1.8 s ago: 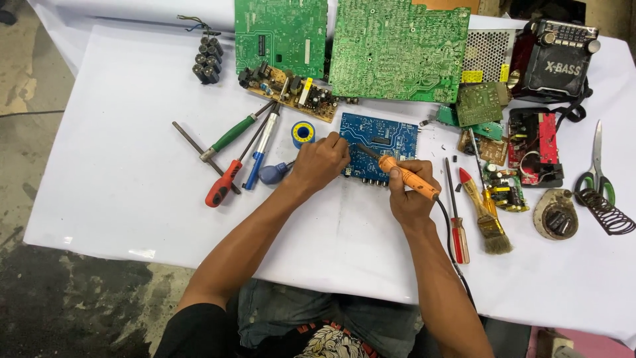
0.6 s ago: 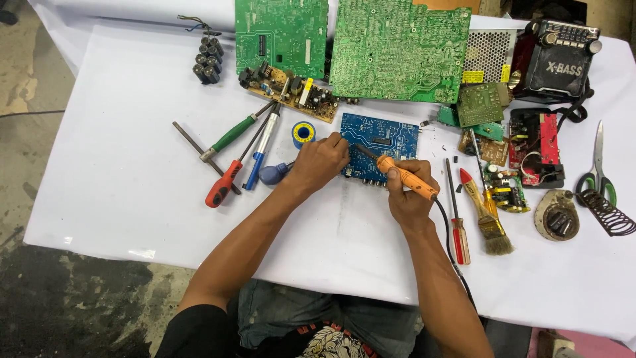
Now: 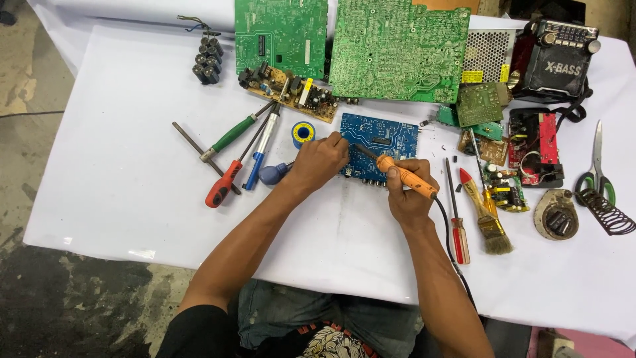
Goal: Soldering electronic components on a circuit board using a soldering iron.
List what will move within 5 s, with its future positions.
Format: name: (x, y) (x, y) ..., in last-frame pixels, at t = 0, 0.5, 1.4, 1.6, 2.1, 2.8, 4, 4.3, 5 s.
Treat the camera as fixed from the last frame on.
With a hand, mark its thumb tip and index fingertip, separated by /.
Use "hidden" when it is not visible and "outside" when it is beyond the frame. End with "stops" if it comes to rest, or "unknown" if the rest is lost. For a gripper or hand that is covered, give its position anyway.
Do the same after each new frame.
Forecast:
orange-handled soldering iron: (399, 172) (399, 172) (398, 172) (400, 172) (399, 170) (400, 172) (398, 171) (398, 171) (424, 156)
right hand: (395, 165)/(399, 163) (394, 165)/(399, 163) (394, 165)/(400, 164) (396, 165)/(401, 163) (395, 164)/(400, 163) (395, 165)/(401, 163) (394, 165)/(399, 164) (395, 164)/(400, 164) (417, 158)/(421, 144)

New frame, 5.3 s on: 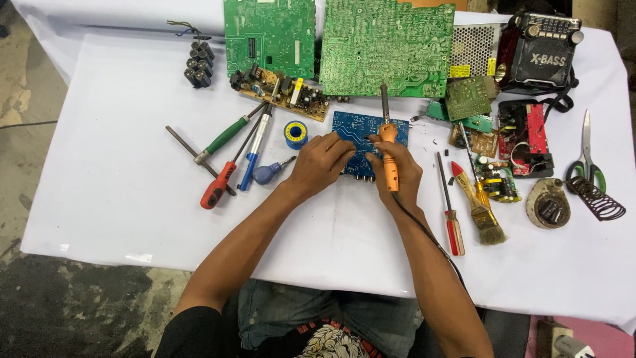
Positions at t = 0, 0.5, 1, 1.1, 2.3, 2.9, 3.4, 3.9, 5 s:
orange-handled soldering iron: (389, 144) (382, 151) (384, 150) (393, 146) (405, 155) stops
left hand: (352, 150)/(353, 146) (353, 153)/(355, 150) (354, 153)/(355, 149) (354, 152)/(355, 149) (354, 134)/(351, 133) stops
right hand: (368, 153)/(376, 146) (362, 153)/(367, 148) (363, 153)/(372, 148) (374, 149)/(384, 140) (395, 152)/(403, 145) stops

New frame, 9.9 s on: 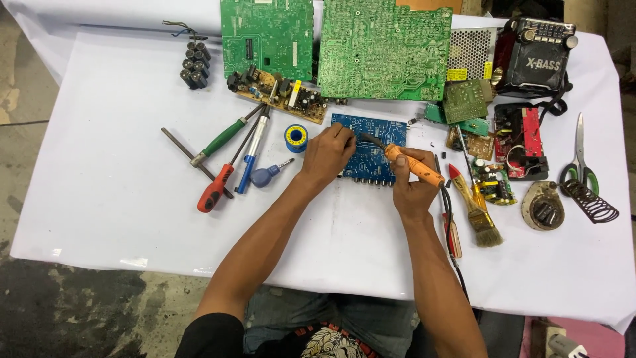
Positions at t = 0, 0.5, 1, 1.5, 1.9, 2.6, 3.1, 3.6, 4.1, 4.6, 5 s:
right hand: (401, 155)/(401, 150) (400, 155)/(401, 151) (400, 154)/(400, 151) (397, 154)/(398, 150) (398, 155)/(399, 150) (398, 154)/(399, 150) (397, 154)/(399, 150) (396, 155)/(399, 151) (411, 156)/(409, 154) (409, 157)/(408, 157) (414, 158)/(413, 159)

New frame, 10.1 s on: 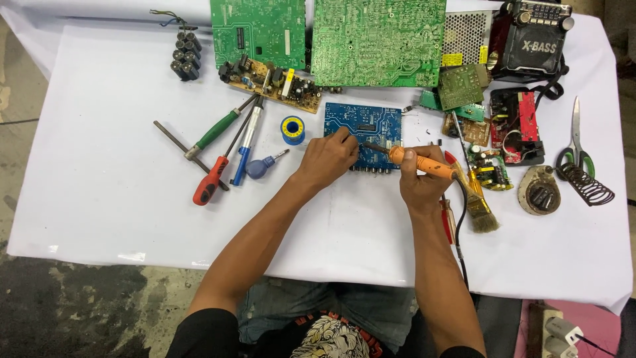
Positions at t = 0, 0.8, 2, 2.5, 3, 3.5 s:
orange-handled soldering iron: (409, 159) (419, 155) (595, 240) outside (628, 229) (605, 222)
black coil spring iron holder: (588, 185) (588, 185) (588, 185) (588, 185) (585, 182) (575, 185)
left hand: (354, 148)/(352, 146) (348, 145)/(346, 141) (303, 146)/(304, 142) (304, 143)/(304, 143) (301, 142)/(302, 142) (298, 148)/(296, 136)
right hand: (411, 150)/(410, 156) (420, 144)/(417, 148) outside/(610, 244) outside outside (622, 222)/(625, 203)

